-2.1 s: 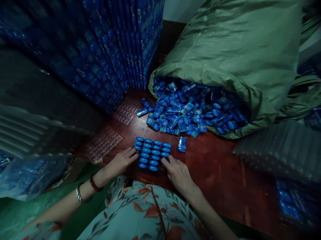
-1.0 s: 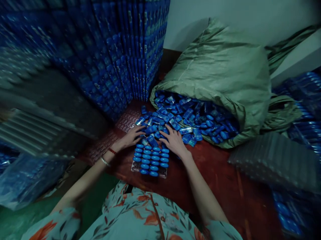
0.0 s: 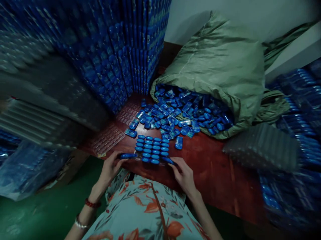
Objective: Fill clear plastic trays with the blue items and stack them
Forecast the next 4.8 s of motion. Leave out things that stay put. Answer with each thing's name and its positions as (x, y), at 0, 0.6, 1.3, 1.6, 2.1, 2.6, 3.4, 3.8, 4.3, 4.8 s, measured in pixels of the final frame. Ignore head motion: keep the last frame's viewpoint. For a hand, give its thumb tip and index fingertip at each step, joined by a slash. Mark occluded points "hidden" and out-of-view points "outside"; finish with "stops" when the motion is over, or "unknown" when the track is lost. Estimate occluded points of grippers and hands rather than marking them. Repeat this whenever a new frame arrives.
clear plastic tray: (152, 150) (154, 147) (154, 141) stops
small blue packet: (128, 156) (142, 146) (142, 143) (142, 143) (142, 143) (142, 143) hidden hidden hidden hidden
small blue packet: (168, 160) (167, 152) (167, 149) (167, 149) (167, 149) (167, 149) hidden hidden hidden hidden
small blue packet: (131, 133) (131, 133) (132, 133) (130, 136) (127, 141) (135, 149) (140, 150) (139, 149) (138, 147) (134, 149)
small blue packet: (179, 143) (179, 143) (179, 143) (179, 142) (178, 148) (173, 155) (167, 149) stops
left hand: (125, 157)/(125, 153) (137, 152)/(144, 149) (133, 138)/(136, 132) (135, 139)/(137, 138) (132, 148)/(138, 145) (137, 149)/(136, 146) (137, 147)/(141, 150) unknown
right hand: (173, 165)/(169, 161) (169, 159)/(163, 157) (178, 148)/(177, 141) (178, 146)/(182, 145) (182, 152)/(180, 143) (175, 160)/(176, 154) (170, 157)/(165, 155) (169, 155)/(164, 151) (168, 154)/(163, 151) (165, 155)/(161, 152)

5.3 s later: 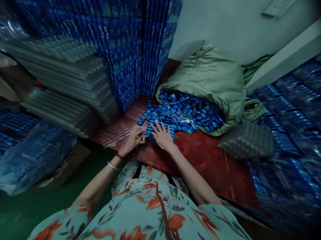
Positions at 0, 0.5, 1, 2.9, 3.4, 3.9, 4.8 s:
clear plastic tray: (160, 132) (159, 132) (160, 131) (180, 68) outside outside hidden
left hand: (143, 134)/(146, 132) (141, 136)/(143, 131) (144, 140)/(150, 137) (173, 82)/(159, 43) outside outside (126, 141)/(127, 138)
right hand: (151, 132)/(150, 123) (151, 132)/(151, 123) (151, 132)/(151, 123) (206, 65)/(210, 58) unknown

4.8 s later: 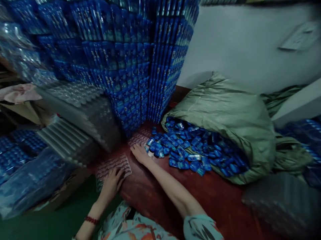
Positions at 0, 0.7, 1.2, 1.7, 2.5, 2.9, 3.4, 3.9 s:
clear plastic tray: (113, 169) (143, 163) (162, 174) (161, 167) (162, 179) stops
clear plastic tray: (138, 141) (176, 191) (174, 163) (126, 155) stops
small blue packet: hidden hidden hidden hidden hidden (167, 152) (153, 166) (152, 164)
small blue packet: hidden hidden hidden hidden hidden (186, 149) (175, 167) (168, 175)
left hand: (124, 177)/(125, 172) (148, 178)/(152, 173) (163, 187)/(170, 184) (159, 172)/(162, 164) (173, 155)/(174, 151) (166, 153)/(168, 148) (154, 168)/(155, 162) (151, 167)/(154, 160)
right hand: (134, 151)/(131, 150) (170, 211)/(161, 202) (161, 182)/(154, 174) (149, 161)/(149, 152) (180, 156)/(176, 148) (185, 154)/(183, 151) (178, 167)/(177, 163) (171, 181)/(169, 170)

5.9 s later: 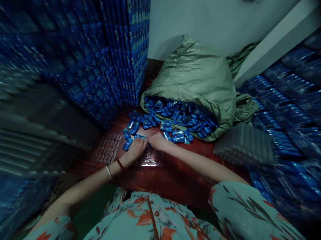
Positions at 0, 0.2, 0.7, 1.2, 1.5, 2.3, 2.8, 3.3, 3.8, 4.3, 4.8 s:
small blue packet: (140, 137) (140, 137) (140, 137) (140, 139) (140, 138) (146, 146) (143, 144) stops
small blue packet: (159, 140) (159, 140) (159, 140) (160, 140) (156, 139) (153, 148) (151, 145) stops
small blue packet: (127, 144) (127, 144) (127, 144) (127, 144) (127, 144) (127, 144) (127, 144) (126, 143) (146, 151) (143, 147) (143, 147)
small blue packet: (170, 145) (170, 145) (170, 145) (170, 145) (170, 145) (170, 145) (170, 145) (169, 146) (152, 152) (150, 149) (150, 149)
small blue packet: hidden hidden hidden hidden hidden (158, 137) (158, 137) (158, 137) (158, 137) (157, 136) (165, 152)
left hand: (143, 145)/(146, 142) (143, 146)/(143, 138) (151, 158)/(141, 141) (138, 138)/(137, 132) (138, 138)/(139, 133) (141, 153)/(147, 151) (136, 151)/(141, 145) (129, 147)/(130, 142) (140, 156)/(147, 153) (128, 135)/(124, 130) (127, 138)/(126, 133)

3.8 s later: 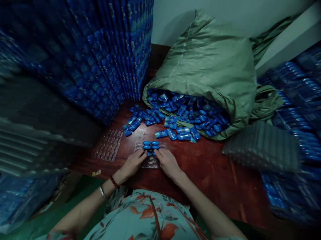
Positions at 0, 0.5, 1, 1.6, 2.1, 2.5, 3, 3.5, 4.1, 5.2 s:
small blue packet: (127, 131) (126, 129) (127, 130) (142, 154) stops
small blue packet: (161, 134) (160, 134) (168, 152) (150, 153) stops
small blue packet: hidden hidden (137, 125) (137, 125) (137, 125) (138, 126) (126, 147) (144, 159) stops
small blue packet: (172, 135) (172, 135) (172, 135) (172, 135) (172, 135) (171, 133) (164, 163) (152, 160) stops
small blue packet: hidden hidden hidden hidden hidden hidden hidden hidden (141, 114) (132, 161)
small blue packet: hidden hidden hidden hidden hidden hidden hidden hidden (156, 119) (163, 166)
left hand: (142, 156)/(149, 152) (130, 132)/(125, 127) (128, 136)/(128, 129) (133, 160)/(139, 152) (144, 163)/(148, 161) (138, 133)/(136, 128) (125, 150)/(125, 146) (139, 164)/(146, 159) (142, 117)/(141, 111) (131, 164)/(133, 159)
right hand: (158, 154)/(153, 150) (164, 136)/(162, 130) (169, 151)/(168, 147) (156, 156)/(150, 157) (153, 160)/(147, 155) (170, 136)/(173, 133) (167, 163)/(165, 159) (156, 164)/(149, 161) (157, 122)/(157, 118) (166, 165)/(167, 158)

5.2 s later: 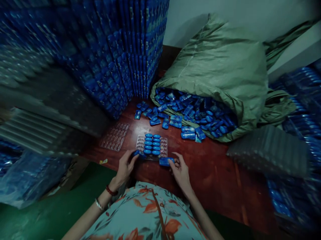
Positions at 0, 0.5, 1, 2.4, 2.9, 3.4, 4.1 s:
clear plastic tray: (152, 147) (152, 147) (152, 147) (149, 138) stops
small blue packet: (136, 153) (140, 156) (142, 158) (144, 145) stops
small blue packet: (166, 161) (163, 162) (157, 159) (150, 147) stops
small blue packet: (137, 115) (137, 115) (137, 115) (137, 115) (137, 114) (135, 113) (134, 121)
small blue packet: (166, 123) (166, 123) (166, 123) (166, 123) (166, 123) (167, 124) (168, 133)
left hand: (137, 156)/(138, 151) (138, 158)/(138, 147) (135, 160)/(140, 155) (140, 147)/(148, 143) (140, 120)/(137, 114) (138, 114)/(137, 112) (137, 121)/(139, 118)
right hand: (169, 160)/(170, 154) (165, 167)/(166, 158) (158, 160)/(158, 159) (153, 150)/(148, 143) (160, 126)/(160, 122) (167, 122)/(167, 119) (169, 132)/(169, 129)

